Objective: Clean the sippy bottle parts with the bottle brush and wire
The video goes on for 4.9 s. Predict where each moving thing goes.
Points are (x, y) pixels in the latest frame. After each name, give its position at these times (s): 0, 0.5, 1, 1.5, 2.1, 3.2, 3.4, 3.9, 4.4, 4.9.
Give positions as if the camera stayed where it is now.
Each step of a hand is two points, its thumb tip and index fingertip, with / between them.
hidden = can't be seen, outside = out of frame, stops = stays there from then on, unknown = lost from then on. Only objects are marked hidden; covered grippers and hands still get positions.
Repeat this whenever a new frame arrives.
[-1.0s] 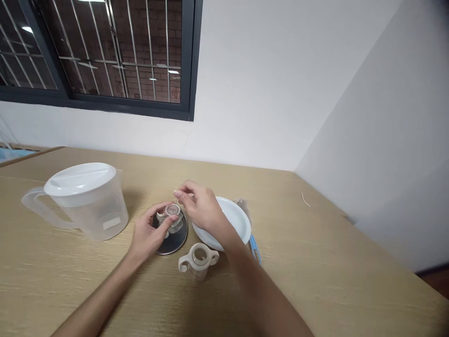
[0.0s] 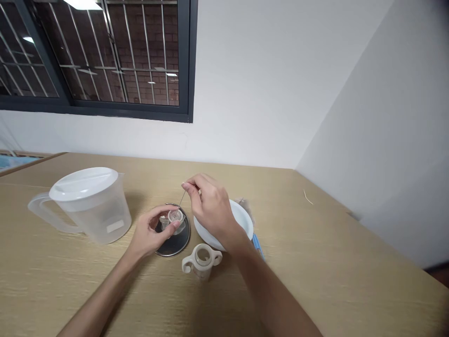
thin wire straw brush: (181, 199) (187, 196) (195, 193) (197, 194) (184, 199) (179, 203) (179, 203) (178, 203) (183, 199) (190, 195)
right hand: (188, 184)/(186, 191) (198, 176)/(196, 184) (213, 168)/(210, 175) (213, 169)/(211, 177) (190, 181)/(187, 187) (182, 190)/(181, 198) (181, 191)/(180, 198) (181, 192)/(180, 198) (190, 184)/(189, 190) (208, 172)/(206, 180)

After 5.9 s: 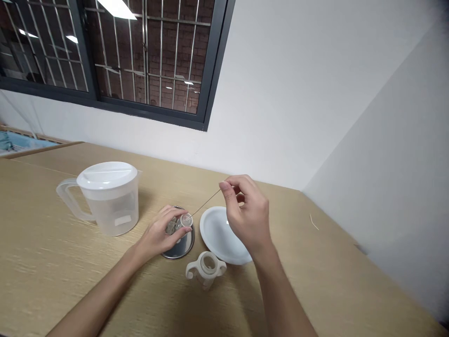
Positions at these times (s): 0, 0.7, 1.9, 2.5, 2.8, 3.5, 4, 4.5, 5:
thin wire straw brush: (206, 201) (192, 206) (192, 207) (192, 206) (190, 204) (192, 205) (193, 206) (199, 204) (209, 200)
left hand: (186, 227)/(188, 213) (186, 224)/(187, 211) (187, 224)/(187, 212) (188, 224)/(188, 212) (183, 219)/(183, 208) (182, 219)/(182, 208) (186, 224)/(188, 212) stops
right hand: (225, 184)/(222, 190) (201, 192)/(198, 198) (198, 194)/(195, 200) (198, 195)/(193, 201) (197, 195)/(193, 200) (185, 207)/(182, 211) (201, 193)/(197, 199) (212, 188)/(208, 194) (232, 182)/(230, 187)

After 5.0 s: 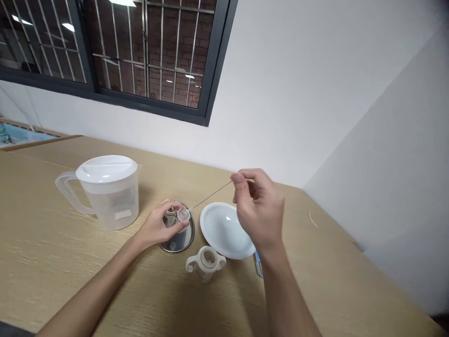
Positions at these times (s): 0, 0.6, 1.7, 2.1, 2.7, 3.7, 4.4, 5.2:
thin wire straw brush: (211, 195) (207, 197) (188, 204) (189, 205) hidden hidden hidden hidden
left hand: (186, 221)/(184, 209) (186, 222)/(184, 209) (190, 222)/(184, 202) (190, 223)/(184, 203) (186, 219)/(181, 204) (184, 216)/(179, 201) (186, 218)/(181, 202) (187, 221)/(185, 205)
right hand: (234, 177)/(232, 182) (229, 179)/(227, 185) (194, 192)/(189, 197) (194, 192)/(190, 198) (185, 205)/(183, 210) (186, 233)/(169, 208) (190, 207)/(185, 208) (187, 210)/(183, 213)

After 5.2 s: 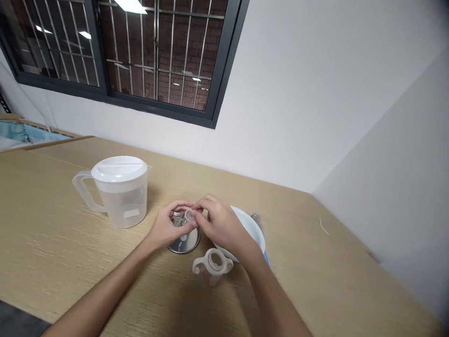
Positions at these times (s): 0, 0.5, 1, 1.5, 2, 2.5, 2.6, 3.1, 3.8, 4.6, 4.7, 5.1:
thin wire straw brush: hidden (197, 207) (205, 203) (210, 202) (214, 201) (209, 202) (207, 203) (203, 204) (206, 203) (210, 201) stops
left hand: (195, 222)/(193, 206) (196, 224)/(193, 213) (196, 226)/(192, 215) (196, 226)/(194, 216) (198, 228)/(197, 214) (200, 228)/(198, 213) (200, 227)/(197, 212) (198, 226)/(196, 212) (193, 220)/(191, 206) (196, 225)/(193, 213) stops
right hand: (196, 211)/(192, 214) (205, 199)/(203, 204) (220, 191)/(218, 197) (229, 188)/(227, 194) (232, 186)/(230, 192) (224, 187)/(221, 193) (222, 188)/(219, 194) (210, 193)/(207, 199) (200, 202)/(197, 205) (224, 190)/(220, 194) (225, 190)/(223, 194) (229, 188)/(226, 192)

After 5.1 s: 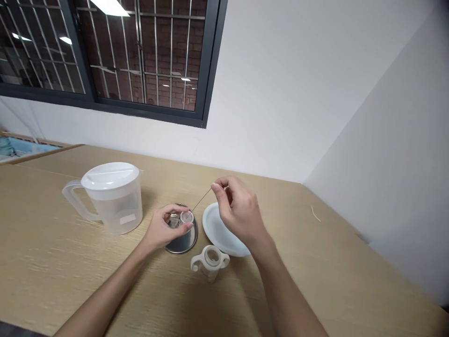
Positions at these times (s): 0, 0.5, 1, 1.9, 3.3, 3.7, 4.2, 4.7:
thin wire straw brush: (201, 199) (202, 200) (200, 200) (198, 206) (204, 201) (212, 197) (211, 199) (198, 205)
left hand: (191, 224)/(188, 211) (194, 226)/(191, 212) (195, 228)/(193, 213) (196, 229)/(195, 214) (193, 226)/(195, 214) (192, 227)/(192, 214) (192, 228)/(192, 212) (196, 231)/(197, 216)
right hand: (217, 186)/(215, 190) (216, 187)/(215, 191) (214, 187)/(211, 184) (203, 191)/(202, 198) (214, 183)/(212, 190) (231, 176)/(228, 184) (231, 177)/(226, 185) (205, 187)/(201, 193)

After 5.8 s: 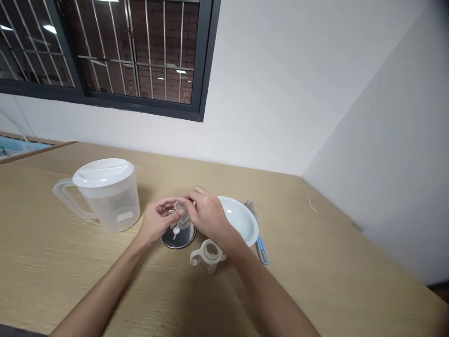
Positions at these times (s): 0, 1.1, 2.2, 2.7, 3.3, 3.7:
clear sippy nipple with weighted straw: (180, 207) (182, 210) (177, 213) (176, 216) (176, 215) (178, 219)
thin wire straw brush: hidden (230, 178) (303, 224) (299, 226) (295, 228) (251, 216)
left hand: (184, 213)/(181, 201) (184, 214)/(182, 202) (181, 207)/(179, 209) (182, 207)/(177, 216) (174, 204)/(171, 206) (172, 202)/(167, 213)
right hand: (184, 199)/(183, 204) (262, 159)/(257, 168) (326, 219)/(323, 224) unknown

